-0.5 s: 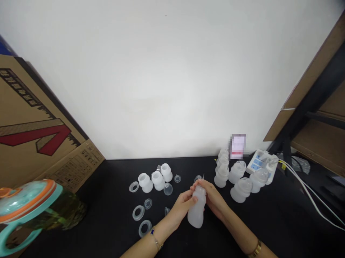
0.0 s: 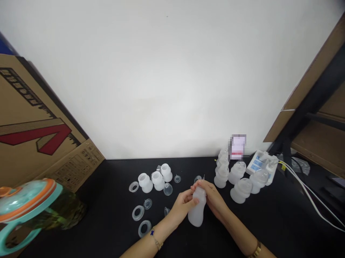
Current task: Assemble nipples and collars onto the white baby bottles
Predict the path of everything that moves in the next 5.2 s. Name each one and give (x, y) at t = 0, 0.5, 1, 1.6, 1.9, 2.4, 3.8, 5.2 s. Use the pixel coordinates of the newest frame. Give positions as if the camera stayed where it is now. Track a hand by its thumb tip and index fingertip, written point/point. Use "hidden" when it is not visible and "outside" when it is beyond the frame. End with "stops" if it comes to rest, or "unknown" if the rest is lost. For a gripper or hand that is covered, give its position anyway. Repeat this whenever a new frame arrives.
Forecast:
white baby bottle with nipple: (197, 207) (196, 207) (197, 207) (190, 192) (190, 192) (189, 193) (188, 191) (187, 190)
clear dome bottle cap: (198, 178) (198, 178) (198, 178) (198, 178) (198, 178) (198, 178) (200, 180) (206, 189)
left hand: (200, 198)/(203, 190) (201, 200)/(203, 190) (201, 201)/(203, 190) (185, 182)/(192, 182) (189, 188)/(193, 181) (189, 192)/(192, 181) (187, 187)/(191, 179) (187, 186)/(191, 181)
right hand: (198, 180)/(194, 188) (198, 180)/(195, 188) (198, 180)/(195, 188) (190, 191)/(188, 176) (192, 188)/(189, 176) (194, 190)/(191, 176) (201, 176)/(199, 176) (207, 175)/(204, 180)

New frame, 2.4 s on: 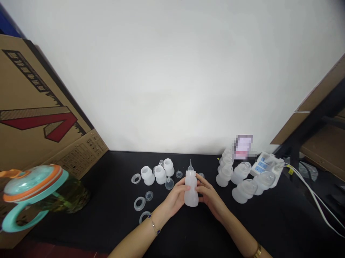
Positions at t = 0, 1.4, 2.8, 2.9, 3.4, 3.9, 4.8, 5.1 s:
clear dome bottle cap: (202, 176) (203, 178) (209, 186) (209, 185) (210, 184) (210, 184) (207, 179) (205, 177)
right hand: (196, 187)/(193, 173) (203, 174)/(202, 173) (210, 173)/(207, 177) (210, 173)/(207, 176) (214, 174)/(205, 169) (213, 174)/(205, 168) (211, 172)/(201, 173) (203, 180)/(205, 171)

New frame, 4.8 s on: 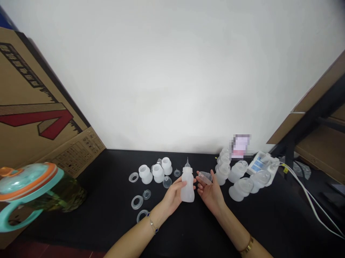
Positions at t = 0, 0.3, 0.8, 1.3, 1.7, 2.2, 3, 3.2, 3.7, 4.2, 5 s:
white baby bottle with nipple: (188, 185) (187, 185) (186, 191) (188, 197) (189, 200) (188, 199) stops
clear dome bottle cap: (205, 178) (203, 176) (205, 172) (205, 173) (204, 173) (201, 174) (197, 175) stops
left hand: (187, 182)/(190, 175) (186, 182)/(190, 175) (187, 179)/(194, 181) (190, 181)/(197, 188) (193, 184)/(199, 193) (191, 182)/(199, 191) (190, 181)/(195, 188) stops
right hand: (208, 170)/(199, 171) (201, 178)/(202, 169) (206, 172)/(204, 170) (209, 169)/(203, 171) (209, 169)/(203, 169) (210, 170)/(202, 167) (207, 172)/(201, 168) (203, 174)/(199, 168) stops

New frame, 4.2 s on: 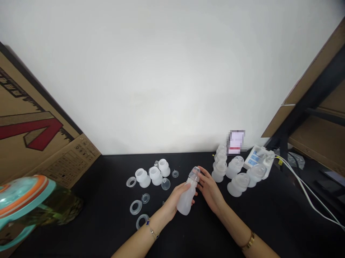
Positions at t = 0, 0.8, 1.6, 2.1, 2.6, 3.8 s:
white baby bottle with nipple: (187, 197) (186, 197) (187, 197) (187, 197) (187, 196) (184, 190)
clear dome bottle cap: (195, 174) (194, 175) (193, 174) (193, 175) (192, 175) (182, 166)
left hand: (190, 182)/(194, 185) (189, 182)/(194, 186) (188, 182)/(194, 187) (188, 182)/(194, 187) (188, 182)/(194, 186) (191, 192)/(178, 166)
right hand: (199, 172)/(198, 167) (198, 174)/(197, 168) (198, 175)/(196, 169) (197, 175)/(195, 168) (196, 176)/(196, 169) (183, 213)/(189, 170)

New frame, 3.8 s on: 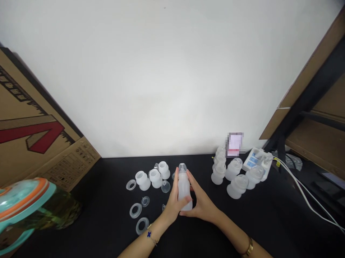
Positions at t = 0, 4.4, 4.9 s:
clear dome bottle cap: (182, 168) (190, 167) (190, 168)
left hand: (191, 194)/(178, 168) (199, 222)/(184, 168) unknown

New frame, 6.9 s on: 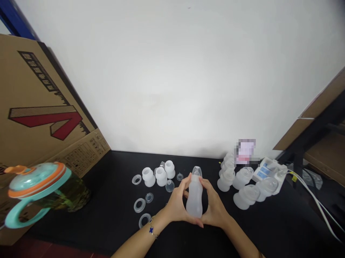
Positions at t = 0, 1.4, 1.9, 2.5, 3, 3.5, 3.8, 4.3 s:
right hand: (191, 222)/(199, 178) (187, 217)/(201, 174) (189, 215)/(200, 174) (189, 215)/(199, 175) (189, 209)/(200, 174) (192, 207)/(199, 171) stops

